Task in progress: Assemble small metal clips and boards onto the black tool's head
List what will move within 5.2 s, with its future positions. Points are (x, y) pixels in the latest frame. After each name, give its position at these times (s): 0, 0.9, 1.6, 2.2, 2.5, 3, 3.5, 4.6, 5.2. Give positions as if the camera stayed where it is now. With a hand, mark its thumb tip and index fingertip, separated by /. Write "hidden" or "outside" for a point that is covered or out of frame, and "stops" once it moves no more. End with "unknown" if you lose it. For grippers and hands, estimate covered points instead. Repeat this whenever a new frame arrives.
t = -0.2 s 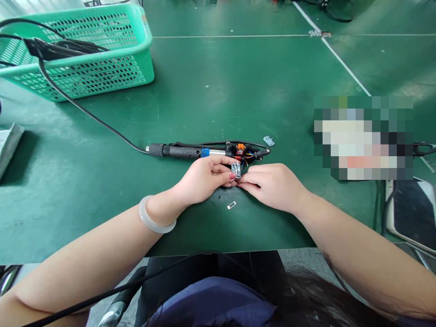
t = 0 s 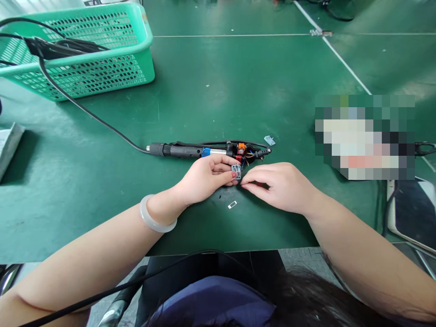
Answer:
small blue-gray switch board: (236, 172) (234, 158) (238, 161) (240, 161) (240, 162) (243, 166) (240, 170) stops
small slotted metal clip: (232, 204) (232, 204) (232, 204) (232, 204) (232, 204) (232, 204) hidden (239, 187) (241, 190)
left hand: (238, 175)/(239, 166) (236, 159)/(238, 151) (242, 161)/(236, 159) (242, 160)/(235, 159) (241, 160)/(235, 159) (241, 200)/(232, 186) (234, 198)/(231, 201) (234, 181)/(233, 182) (234, 184)/(234, 187)
right hand: (244, 184)/(242, 186) (246, 172)/(245, 172) (244, 168)/(241, 173) (240, 168)/(240, 160) (241, 168)/(240, 163) (248, 173)/(247, 168) (246, 176)/(245, 173) stops

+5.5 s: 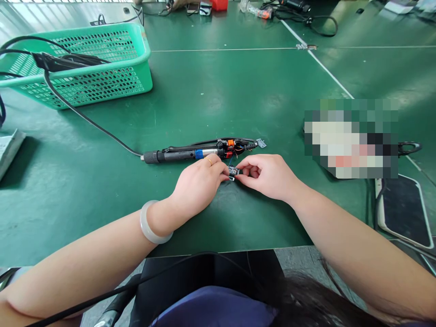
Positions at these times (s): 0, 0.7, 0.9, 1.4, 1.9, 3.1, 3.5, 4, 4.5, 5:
left hand: (226, 174)/(226, 175) (229, 169)/(226, 169) (229, 169)/(226, 169) (230, 171)/(227, 169) (230, 170)/(228, 170) (229, 170)/(227, 171) (229, 171)/(228, 172) (230, 171)/(228, 168) stops

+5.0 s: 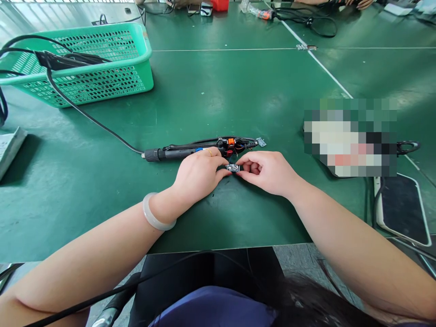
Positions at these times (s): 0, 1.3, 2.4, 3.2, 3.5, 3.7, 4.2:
black electric screwdriver: (199, 149) (199, 149) (199, 149) (199, 149) (199, 149) (199, 149) (168, 193)
small blue-gray switch board: (233, 168) (232, 166) (232, 165) (226, 162) (223, 162) (222, 165) hidden
left hand: (229, 170)/(226, 166) (229, 169)/(225, 165) (229, 168)/(226, 165) (233, 165)/(226, 165) (231, 167)/(225, 164) (227, 171)/(222, 167) (155, 217)/(168, 212)
right hand: (239, 173)/(237, 169) (240, 169)/(236, 164) (239, 169)/(237, 164) (231, 173)/(237, 174) (236, 162)/(240, 151) (245, 159)/(239, 129) (192, 231)/(193, 215)

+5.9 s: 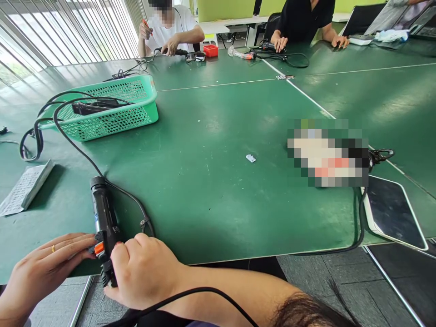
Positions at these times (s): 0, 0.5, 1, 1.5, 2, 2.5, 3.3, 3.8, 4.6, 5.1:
black electric screwdriver: (105, 229) (104, 229) (109, 221) (132, 208) (189, 183) (195, 177) (197, 170) (199, 166) stops
small blue-gray switch board: hidden hidden hidden (142, 237) (222, 214) (226, 205) (182, 183) (186, 174) (214, 192) (205, 179)
right hand: (99, 291)/(119, 260) (100, 291)/(120, 260) (124, 262)/(129, 235) (174, 222)/(169, 209) (232, 173)/(223, 167) (236, 166)/(229, 159) (237, 164)/(231, 160) (237, 162)/(232, 157) (233, 167)/(227, 154) (219, 173)/(213, 175)

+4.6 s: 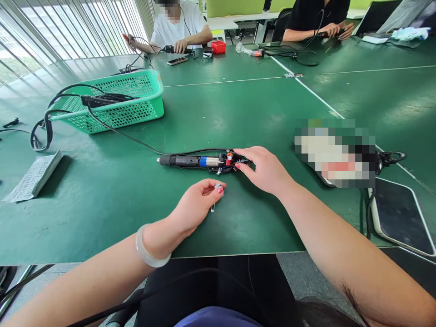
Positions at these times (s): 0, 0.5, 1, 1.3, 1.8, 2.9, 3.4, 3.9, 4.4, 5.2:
small blue-gray switch board: (218, 187) (208, 174) (214, 179) (214, 179) (214, 178) (215, 179) stops
left hand: (225, 186)/(225, 186) (209, 170)/(214, 165) (215, 181)/(218, 170) (215, 181)/(217, 170) (215, 179)/(216, 171) (214, 178)/(218, 170) (215, 178)/(219, 170) (221, 179)/(222, 170) stops
right hand: (238, 163)/(232, 150) (222, 169)/(217, 171) (221, 173)/(220, 177) (220, 174)/(218, 177) (221, 173)/(215, 178) (223, 171)/(217, 178) stops

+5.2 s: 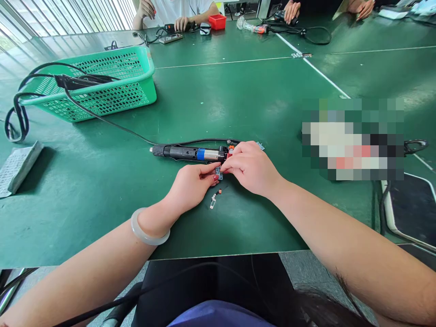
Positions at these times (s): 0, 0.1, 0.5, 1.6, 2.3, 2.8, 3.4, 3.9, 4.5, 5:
left hand: (220, 175)/(221, 163) (221, 176)/(222, 164) (221, 175)/(223, 163) (221, 174)/(223, 166) (225, 173)/(226, 164) (226, 177)/(224, 171) (223, 175)/(223, 169) (227, 177)/(227, 171) (224, 181)/(222, 174) (221, 178)/(221, 172)
right hand: (226, 164)/(220, 172) (226, 164)/(220, 173) (226, 164)/(220, 173) (229, 172)/(228, 178) (227, 171)/(224, 175) (230, 168)/(230, 176) (250, 157)/(248, 140) (249, 152)/(238, 143) (244, 164)/(234, 145) (229, 191)/(223, 193)

